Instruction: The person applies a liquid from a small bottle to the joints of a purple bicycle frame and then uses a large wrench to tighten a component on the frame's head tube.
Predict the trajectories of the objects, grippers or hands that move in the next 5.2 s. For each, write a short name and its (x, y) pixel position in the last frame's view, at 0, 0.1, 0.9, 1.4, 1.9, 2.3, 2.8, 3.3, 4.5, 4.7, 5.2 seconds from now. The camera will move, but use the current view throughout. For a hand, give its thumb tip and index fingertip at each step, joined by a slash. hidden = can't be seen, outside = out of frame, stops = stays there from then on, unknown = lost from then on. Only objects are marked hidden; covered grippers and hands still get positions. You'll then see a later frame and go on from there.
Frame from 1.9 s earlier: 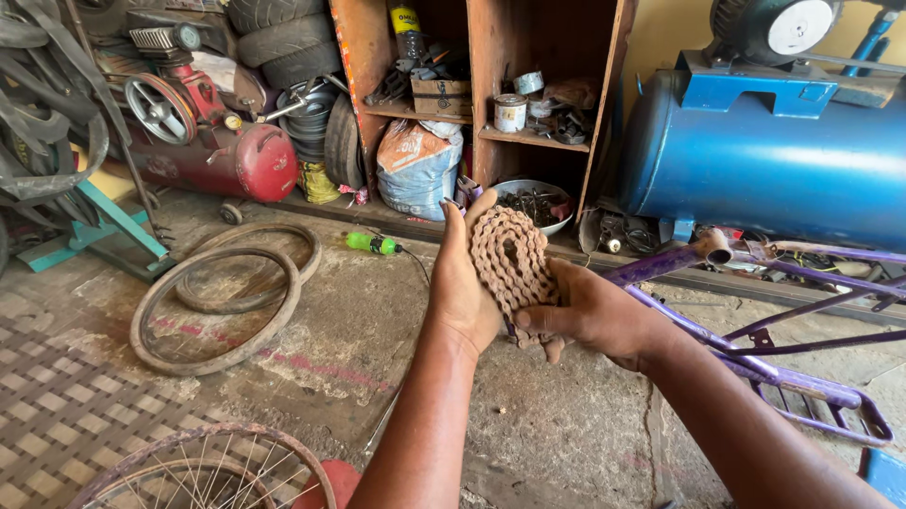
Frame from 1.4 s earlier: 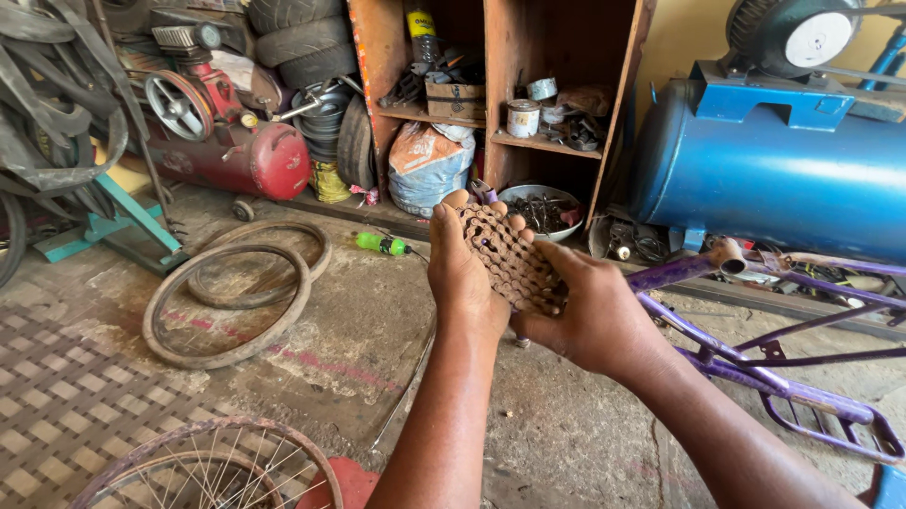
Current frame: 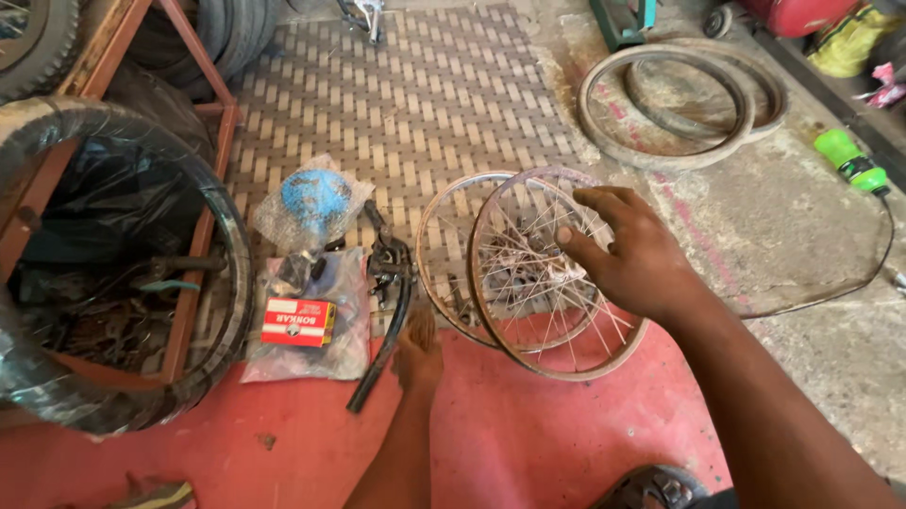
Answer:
rusty coiled bicycle chain: (420, 325) (423, 343) (445, 342) (445, 342) hidden hidden hidden hidden hidden hidden hidden
left hand: (436, 335)/(409, 333) (443, 355)/(409, 345) outside outside outside outside outside outside outside outside outside
right hand: (564, 238)/(583, 195) (572, 229)/(586, 187) (860, 129)/(793, 126) outside unknown

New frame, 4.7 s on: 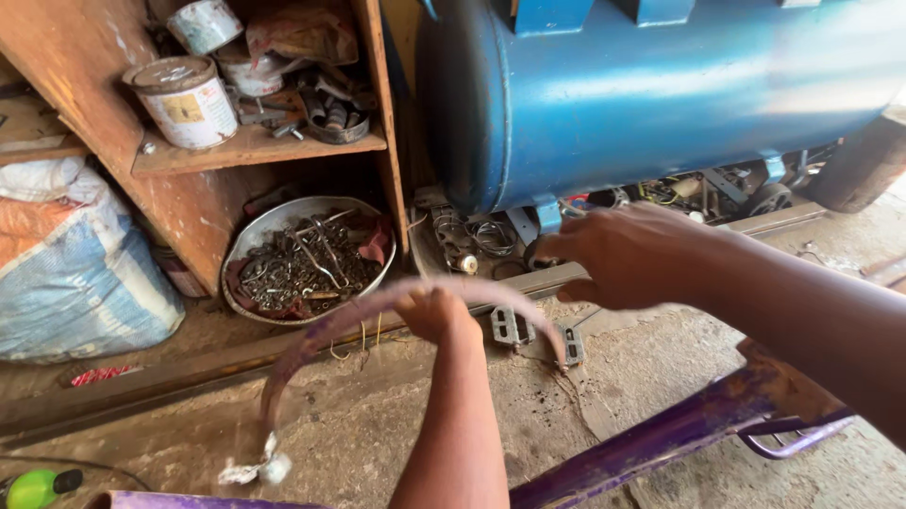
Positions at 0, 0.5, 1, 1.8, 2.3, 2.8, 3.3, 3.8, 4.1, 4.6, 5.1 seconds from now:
curved purple bicycle fender: (422, 287) (520, 107) (569, 173) (560, 245) (567, 262) stops
pair of gray bicycle pedals: (535, 335) (535, 335) (535, 335) (535, 335) (535, 335) (512, 331) (506, 326) (513, 319) (462, 245) (470, 269) (470, 269)
crumpled white plastic scrap: (262, 465) (262, 465) (262, 465) (262, 465) (262, 465) (262, 465) (262, 465) (262, 465) (262, 465) (262, 465) (207, 476)
left hand: (425, 289)/(412, 286) (570, 127)/(561, 109) (573, 268)/(548, 230) (592, 406)/(578, 402) (610, 436)/(602, 440) (555, 385)/(556, 321) (524, 361)/(512, 305) (525, 354)/(518, 297) (529, 275)/(515, 229) (386, 338)/(369, 313) (299, 461)/(284, 471)
right hand: (551, 301)/(531, 254) (636, 183)/(629, 132) (641, 206)/(630, 159) (635, 227)/(625, 206) (594, 214)/(558, 187) (607, 224)/(598, 195) (597, 243)/(588, 217) (598, 245)/(586, 215) (598, 235)/(587, 205) (578, 252)/(571, 221) (606, 259)/(594, 229)

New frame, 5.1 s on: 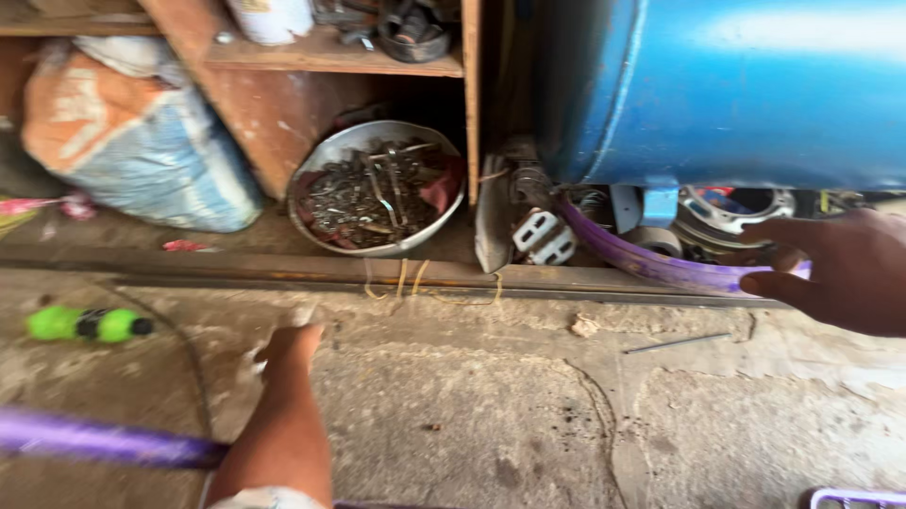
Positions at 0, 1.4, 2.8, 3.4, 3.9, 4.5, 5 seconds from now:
gray bicycle brake cable: (187, 353) hidden (583, 69) outside (662, 78) (777, 132) (728, 12)
left hand: (345, 372)/(331, 374) outside outside (445, 15)/(432, 20) (769, 63)/(712, 99) outside/(891, 209) outside

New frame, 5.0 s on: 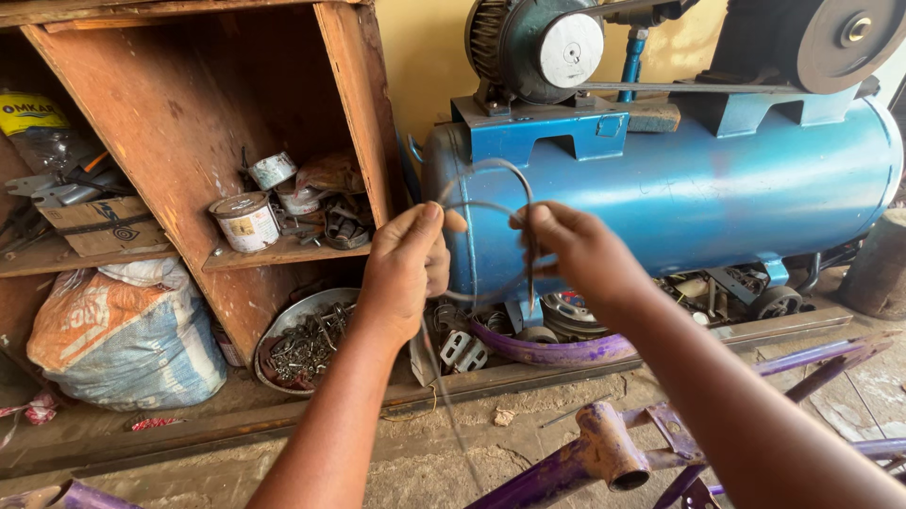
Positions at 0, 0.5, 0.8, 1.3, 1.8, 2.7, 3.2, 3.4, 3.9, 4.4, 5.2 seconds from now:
gray bicycle brake cable: (488, 219) (468, 238) (475, 236) (506, 241) (488, 221) (444, 276) (437, 301) (446, 300) (446, 323) (466, 324) (475, 346)
left hand: (434, 203)/(459, 229) (426, 221)/(435, 246) (431, 216)/(443, 244) (459, 221)/(475, 251) (436, 202)/(457, 228) (410, 192)/(448, 199) (394, 227)/(460, 220) (408, 221)/(469, 212) (452, 282)/(475, 257) (459, 269)/(470, 268) (478, 292)/(468, 294)
right hand: (532, 215)/(520, 231) (579, 241)/(574, 234) (545, 251)/(547, 240) (544, 219)/(529, 227) (508, 235)/(514, 219) (478, 245)/(473, 220) (455, 254)/(453, 238) (472, 243)/(467, 224) (507, 265)/(497, 262) (512, 264)/(508, 257) (514, 258)/(513, 252)

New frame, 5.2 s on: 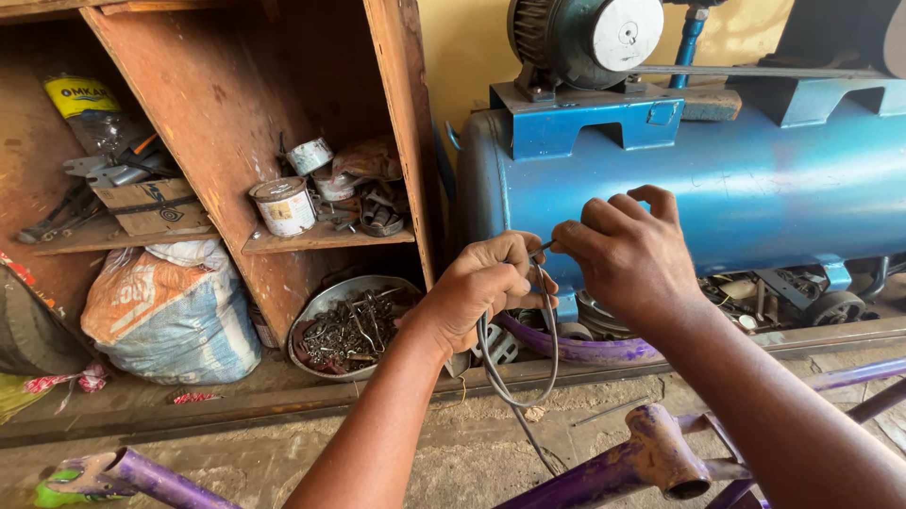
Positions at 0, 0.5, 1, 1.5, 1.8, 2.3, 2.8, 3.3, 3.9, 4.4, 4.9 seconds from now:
gray bicycle brake cable: (518, 336) (521, 327) (457, 226) (465, 243) (455, 225) (428, 226) (409, 231) (511, 264) (511, 278) (519, 284) (486, 279)
left hand: (523, 281)/(512, 282) (524, 280)/(517, 275) (413, 180)/(416, 153) (412, 194)/(435, 203) (408, 178)/(431, 180) (368, 177)/(391, 174) (323, 179)/(350, 176) (486, 209)/(509, 224) (489, 223)/(504, 246) (496, 248)/(505, 261) (441, 227)/(445, 221)
right hand: (562, 246)/(561, 239) (570, 235)/(572, 235) (518, 269)/(528, 279) (653, 184)/(648, 170) (571, 228)/(547, 209) (538, 274)/(521, 270) (524, 288)/(509, 282) (552, 226)/(537, 218) (678, 166)/(523, 212) (630, 204)/(624, 199) (599, 224)/(566, 214)

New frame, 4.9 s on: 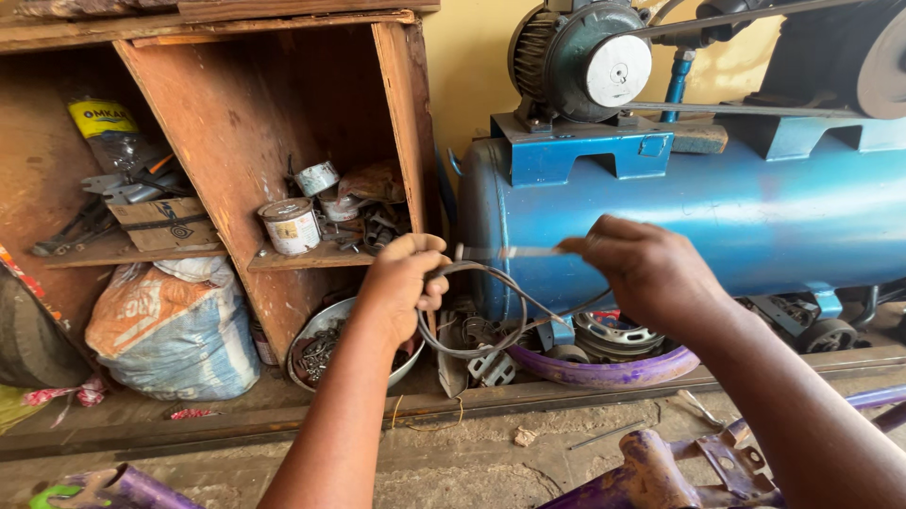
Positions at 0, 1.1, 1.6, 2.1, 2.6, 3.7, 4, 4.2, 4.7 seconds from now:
gray bicycle brake cable: (481, 304) (540, 307) (569, 304) (552, 292) (546, 289) (530, 311) (489, 251) (449, 224) (469, 365)
left hand: (439, 252)/(443, 247) (461, 264)/(457, 267) (452, 278)/(457, 268) (515, 254)/(522, 260) (518, 284)/(500, 280) (493, 249)/(508, 300) (434, 210)/(453, 251) (374, 204)/(409, 227) (485, 330)/(475, 339)
right hand: (590, 254)/(559, 243) (549, 285)/(547, 294) (579, 262)/(571, 269) (573, 256)/(570, 267) (570, 248)/(558, 274) (551, 257)/(535, 280) (560, 241)/(570, 225) (524, 308)/(524, 302) (553, 296)/(554, 271)

